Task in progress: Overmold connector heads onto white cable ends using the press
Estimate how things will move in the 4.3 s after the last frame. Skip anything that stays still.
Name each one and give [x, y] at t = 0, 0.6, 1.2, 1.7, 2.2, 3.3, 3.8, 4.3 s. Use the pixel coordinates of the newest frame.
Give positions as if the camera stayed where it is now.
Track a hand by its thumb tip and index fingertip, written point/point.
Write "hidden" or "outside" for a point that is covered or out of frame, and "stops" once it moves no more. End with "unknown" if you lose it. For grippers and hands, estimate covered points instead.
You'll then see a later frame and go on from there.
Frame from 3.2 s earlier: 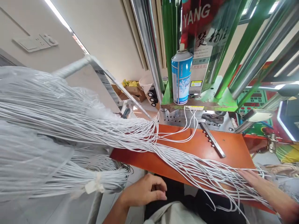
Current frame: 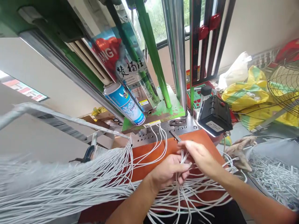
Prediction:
metal connector jig bar: [177, 137] [185, 145] stops
bunch of four white cables: [182, 162] [178, 152] [180, 154] [181, 153] [177, 152] [178, 156] stops
left hand: [191, 164]/[191, 169] [187, 149]/[185, 160] [191, 153]/[190, 159] [190, 151]/[189, 161] [178, 143]/[178, 149] [176, 141]/[175, 146] [179, 147]/[176, 153] [180, 148]/[178, 155]
right hand: [188, 144]/[181, 145] [194, 152]/[192, 151] [192, 156]/[190, 154] [193, 155]/[190, 153] stops

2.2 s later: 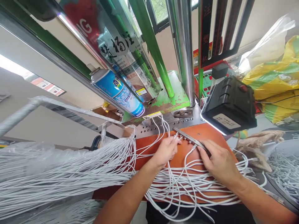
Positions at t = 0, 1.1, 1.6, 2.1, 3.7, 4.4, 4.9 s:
metal connector jig bar: [191, 139] [189, 139] [190, 139] [189, 140] [186, 143] [185, 149] [185, 149]
bunch of four white cables: [162, 126] [162, 126] [162, 126] [162, 126] [162, 126] [158, 120] [155, 118]
bunch of four white cables: [180, 146] [181, 151] [181, 150] [181, 151] [186, 157] [182, 157] [182, 157]
left hand: [180, 137]/[181, 144] [178, 135]/[178, 140] [181, 141]/[178, 147] [183, 142]/[181, 149] [178, 147]/[175, 152] [155, 109]/[161, 114] [155, 108]/[160, 113]
right hand: [199, 148]/[196, 145] [199, 148]/[196, 145] [198, 148]/[196, 145] [198, 149]/[195, 146] [199, 159]/[193, 149] unknown

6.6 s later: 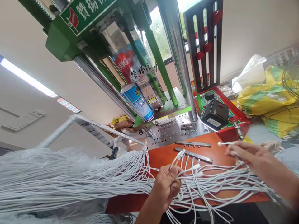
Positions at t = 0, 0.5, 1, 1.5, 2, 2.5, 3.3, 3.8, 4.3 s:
metal connector jig bar: [193, 156] [193, 156] [193, 156] [193, 156] [193, 156] [193, 156] [188, 150] hidden hidden
bunch of four white cables: [182, 167] [190, 162] [191, 163] [190, 164] [189, 165] [187, 165] [201, 183] hidden hidden
bunch of four white cables: [189, 164] [189, 164] [189, 164] [189, 164] [189, 164] [189, 164] [193, 162] [172, 132] [173, 130]
left hand: [177, 166]/[183, 177] [184, 157]/[190, 170] [192, 163]/[187, 170] [185, 162]/[182, 174] [183, 162]/[179, 177] [179, 165]/[176, 179] [207, 191]/[199, 184] [173, 130]/[174, 133] [167, 129]/[168, 123]

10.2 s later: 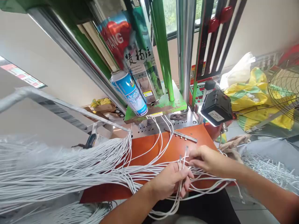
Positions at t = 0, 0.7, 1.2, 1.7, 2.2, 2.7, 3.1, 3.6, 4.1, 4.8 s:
metal connector jig bar: [181, 135] [185, 137] [188, 140] [188, 140] [187, 140] [188, 142] [187, 141] [187, 141] [189, 143] [186, 142]
bunch of four white cables: [183, 164] [182, 145] [180, 145] [180, 147] [180, 147] [180, 149] stops
left hand: [189, 171]/[192, 180] [190, 143]/[191, 150] [191, 143]/[189, 150] [186, 139]/[184, 147] [186, 141]/[184, 149] [186, 141]/[181, 150] [181, 139]/[179, 144] [181, 141]/[179, 144] [180, 140]/[180, 144] [174, 141]/[174, 146]
right hand: [191, 157]/[195, 164] [190, 138]/[186, 138] [194, 146]/[193, 146] [195, 145]/[192, 146] [193, 145]/[194, 148] [193, 146]/[191, 147] [193, 146]/[192, 146] [193, 146]/[192, 147] [193, 149]/[192, 148] [192, 149]/[191, 148]

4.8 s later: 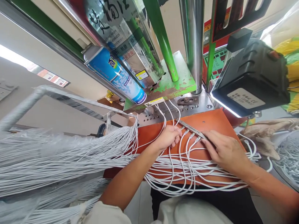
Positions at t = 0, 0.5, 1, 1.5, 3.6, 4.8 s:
metal connector jig bar: [196, 132] [196, 137] [195, 137] [192, 136] [186, 139] [186, 139]
bunch of four white cables: [170, 113] [170, 113] [170, 113] [170, 113] [163, 106] [171, 149]
bunch of four white cables: [186, 141] [186, 145] [186, 145] [189, 146] [184, 147] [184, 147]
left hand: [181, 130]/[181, 136] [184, 133]/[182, 139] [183, 132]/[182, 139] [187, 137]/[185, 141] [160, 95]/[164, 98] [157, 157]/[171, 162]
right hand: [204, 141]/[202, 139] [202, 144]/[200, 141] [202, 145]/[199, 142] [202, 147]/[198, 144] [166, 88]/[167, 81] [194, 133]/[192, 129]

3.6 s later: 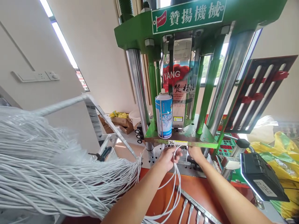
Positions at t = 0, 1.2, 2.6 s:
metal connector jig bar: hidden [197, 189] [204, 184]
bunch of four white cables: [176, 156] [190, 211] [190, 213]
left hand: [178, 146]/[180, 149] [188, 215]/outside [189, 204]/[195, 201]
right hand: [181, 140]/[182, 136] [210, 200]/[204, 194] [213, 200]/[212, 208]

